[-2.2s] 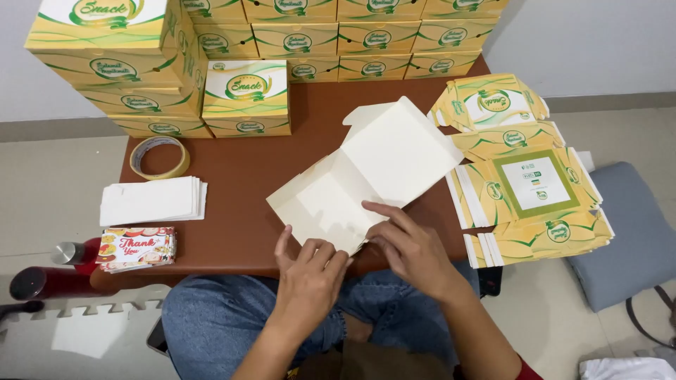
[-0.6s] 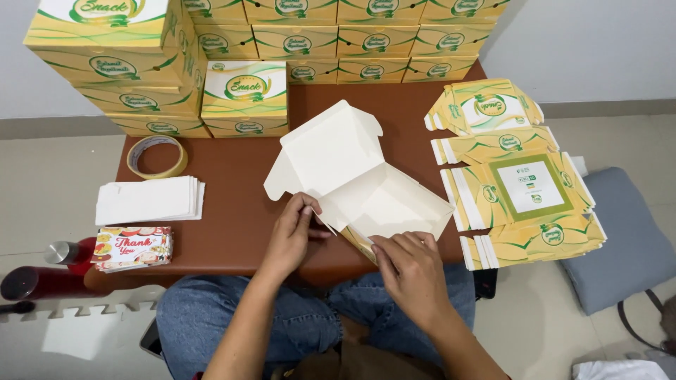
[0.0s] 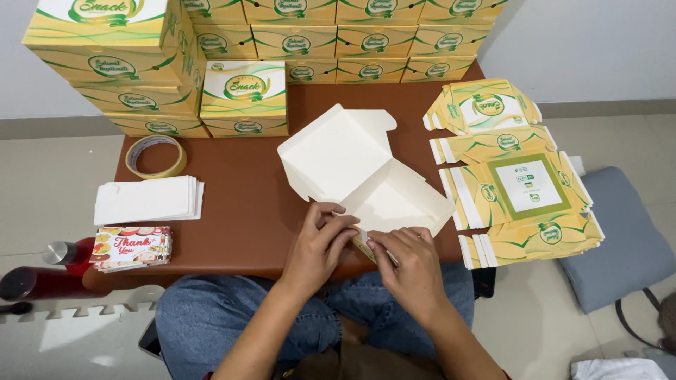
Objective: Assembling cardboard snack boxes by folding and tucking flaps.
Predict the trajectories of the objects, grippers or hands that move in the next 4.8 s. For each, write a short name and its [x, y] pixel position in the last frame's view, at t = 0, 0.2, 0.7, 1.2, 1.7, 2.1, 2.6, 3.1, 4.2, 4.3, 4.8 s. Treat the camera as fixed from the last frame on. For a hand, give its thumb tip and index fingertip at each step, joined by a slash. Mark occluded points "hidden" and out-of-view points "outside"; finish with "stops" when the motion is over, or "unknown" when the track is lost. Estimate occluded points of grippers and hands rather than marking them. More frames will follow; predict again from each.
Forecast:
yellow cardboard snack box: [364, 182] [367, 180] [354, 178] [356, 166] [357, 156] [359, 153] [359, 153] [359, 153] [346, 149] [347, 149] [357, 180]
white paper napkin: [145, 201] [145, 201] [145, 201] [145, 201] [145, 201] [150, 190] [151, 187] [244, 208] [354, 183] [357, 184] [354, 212]
left hand: [353, 233]/[354, 223] [347, 234]/[363, 216] [351, 231]/[358, 238] [347, 244]/[341, 229] [296, 232]/[293, 202] [127, 205]/[137, 193] [127, 206]/[139, 194] [206, 218]/[206, 192] [322, 197]/[330, 187] [322, 197]/[329, 188] [323, 222]/[319, 220]
right hand: [373, 246]/[370, 237] [373, 239]/[370, 229] [353, 237]/[355, 222] [416, 234]/[406, 222] [380, 227]/[377, 210] [183, 209]/[165, 208] [177, 192]/[166, 194] [295, 190]/[304, 181] [385, 177]/[378, 179] [384, 173]/[381, 172] [395, 223]/[396, 207]

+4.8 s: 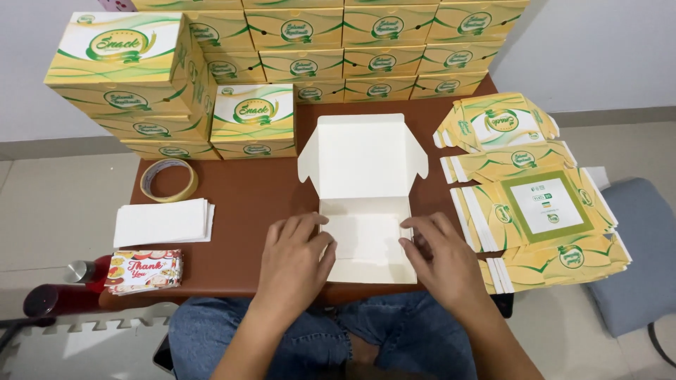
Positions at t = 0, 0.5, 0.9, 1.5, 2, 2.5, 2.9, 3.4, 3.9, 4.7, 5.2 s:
yellow cardboard snack box: [364, 203] [367, 203] [370, 235] [373, 235] [374, 234] [379, 255] [378, 245] [379, 244] [379, 243] [323, 178] [244, 100]
left hand: [331, 246]/[327, 244] [300, 185]/[297, 156] [306, 226]/[314, 197] [320, 258]/[314, 211] [318, 269]/[329, 224] [327, 309]/[328, 263] [338, 295]/[339, 275] [336, 286]/[338, 275] [333, 290]/[343, 277] [266, 222]/[283, 206] [252, 166]/[205, 118]
right hand: [405, 245]/[405, 228] [429, 181]/[440, 155] [436, 220]/[438, 196] [425, 249]/[413, 216] [435, 271]/[415, 220] [438, 289]/[425, 249] [425, 296]/[429, 267] [426, 287]/[427, 273] [426, 288]/[427, 274] [374, 219]/[365, 209] [289, 156]/[277, 116]

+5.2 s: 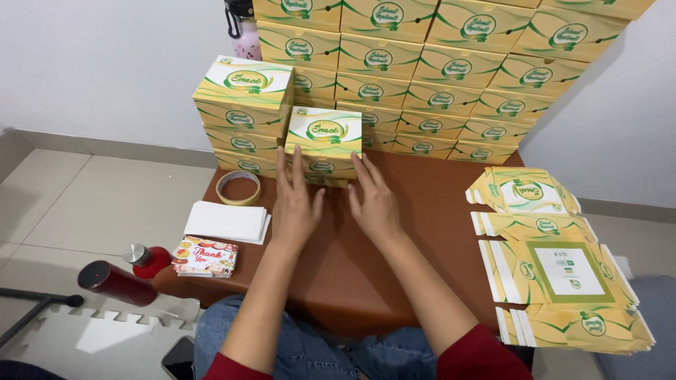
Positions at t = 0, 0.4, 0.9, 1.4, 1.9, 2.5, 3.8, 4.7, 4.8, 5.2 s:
flat die-cut snack box blank: [560, 255] [560, 255] [560, 255] [560, 255] [560, 255] [575, 253] [423, 250] [419, 236] stops
left hand: [319, 191]/[296, 146] [325, 193]/[306, 144] [340, 211]/[325, 161] [403, 301]/[402, 264] [498, 327]/[517, 307] [520, 330]/[531, 309] [350, 318]/[377, 299] [370, 282]/[367, 254] stops
right hand: [353, 188]/[352, 154] [348, 179]/[347, 143] [355, 200]/[366, 152] [409, 307]/[423, 270] [552, 334]/[552, 304] [577, 329]/[570, 310] [472, 329]/[478, 312] [366, 310]/[385, 270] [377, 311]/[398, 272] [432, 330]/[455, 288]

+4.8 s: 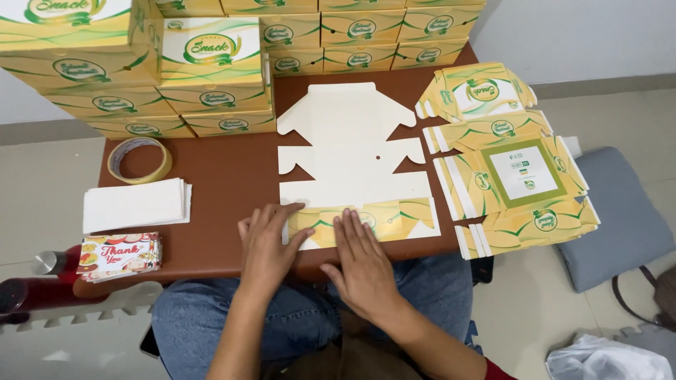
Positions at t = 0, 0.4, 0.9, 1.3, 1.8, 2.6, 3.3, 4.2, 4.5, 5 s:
flat die-cut snack box blank: [354, 171] [351, 173] [353, 213] [356, 210] [348, 203] [348, 202] [350, 195] [334, 212] stops
left hand: [312, 233]/[300, 206] [312, 234]/[299, 207] [300, 303]/[300, 258] [285, 238]/[273, 219] [291, 226]/[283, 209] [309, 265]/[279, 225] [290, 213]/[269, 180] [328, 200]/[312, 169] [329, 199]/[319, 171] [327, 198]/[316, 172]
right hand: [321, 263]/[337, 218] [382, 267]/[401, 219] [431, 274]/[398, 254] [426, 225]/[455, 187] [375, 211]/[375, 184] [379, 242]/[379, 212] [389, 225]/[400, 188] [362, 257]/[386, 215] [362, 193]/[382, 167] [383, 250]/[396, 226]

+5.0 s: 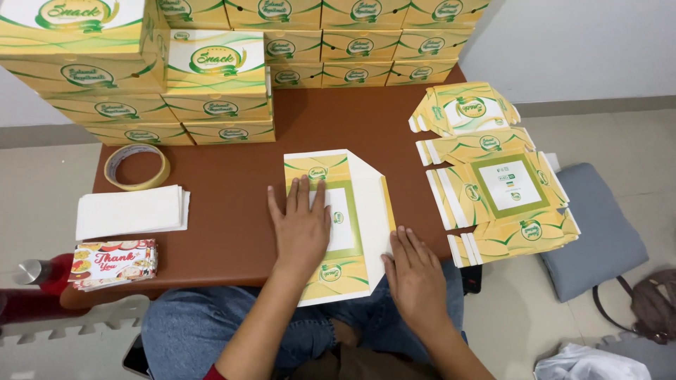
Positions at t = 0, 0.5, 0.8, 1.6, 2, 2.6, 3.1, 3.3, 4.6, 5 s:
flat die-cut snack box blank: [338, 225] [352, 242] [323, 249] [323, 246] [319, 246] [349, 208] [352, 172] [354, 165] [354, 177] [351, 175]
left hand: [329, 209]/[318, 184] [316, 255]/[302, 252] [285, 258]/[273, 232] [290, 258]/[276, 227] [290, 256]/[275, 227] [322, 273]/[316, 248] [343, 248]/[333, 200] [345, 235]/[339, 201] [335, 273]/[342, 254] [315, 279]/[284, 258]
right hand: [383, 259]/[395, 235] [435, 233]/[437, 222] [377, 256]/[371, 220] [317, 181]/[323, 149] [316, 242]/[331, 191] [413, 170]/[418, 172] [389, 159]/[397, 129] [401, 218]/[394, 200] [402, 253]/[390, 222] [396, 247]/[389, 228]

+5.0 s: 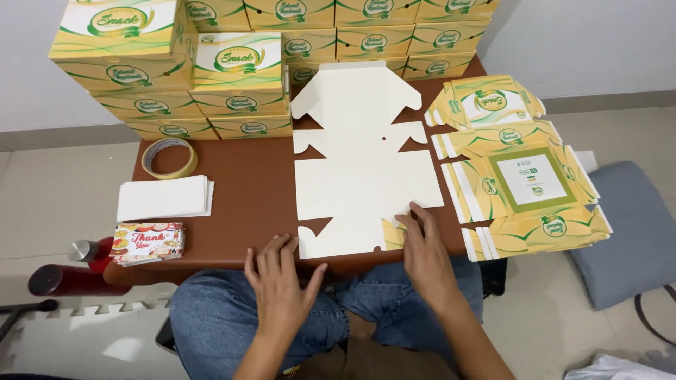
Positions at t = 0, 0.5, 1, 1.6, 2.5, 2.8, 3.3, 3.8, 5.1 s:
flat die-cut snack box blank: [361, 164] [361, 163] [364, 162] [358, 160] [360, 159] [360, 158] [363, 195] [364, 194] [361, 182]
left hand: [325, 265]/[295, 243] [348, 259]/[347, 245] [351, 249]/[347, 234] [352, 244]/[337, 229] [364, 217]/[345, 178] [365, 185]/[348, 158] [358, 214]/[354, 190] [358, 214]/[354, 192] [345, 168]/[344, 153]
right hand: [406, 236]/[399, 217] [402, 236]/[429, 220] [404, 237]/[427, 210] [397, 187]/[389, 159] [396, 186]/[385, 158] [394, 189]/[384, 161] [392, 220]/[383, 193] [391, 207]/[383, 183] [391, 159]/[389, 150]

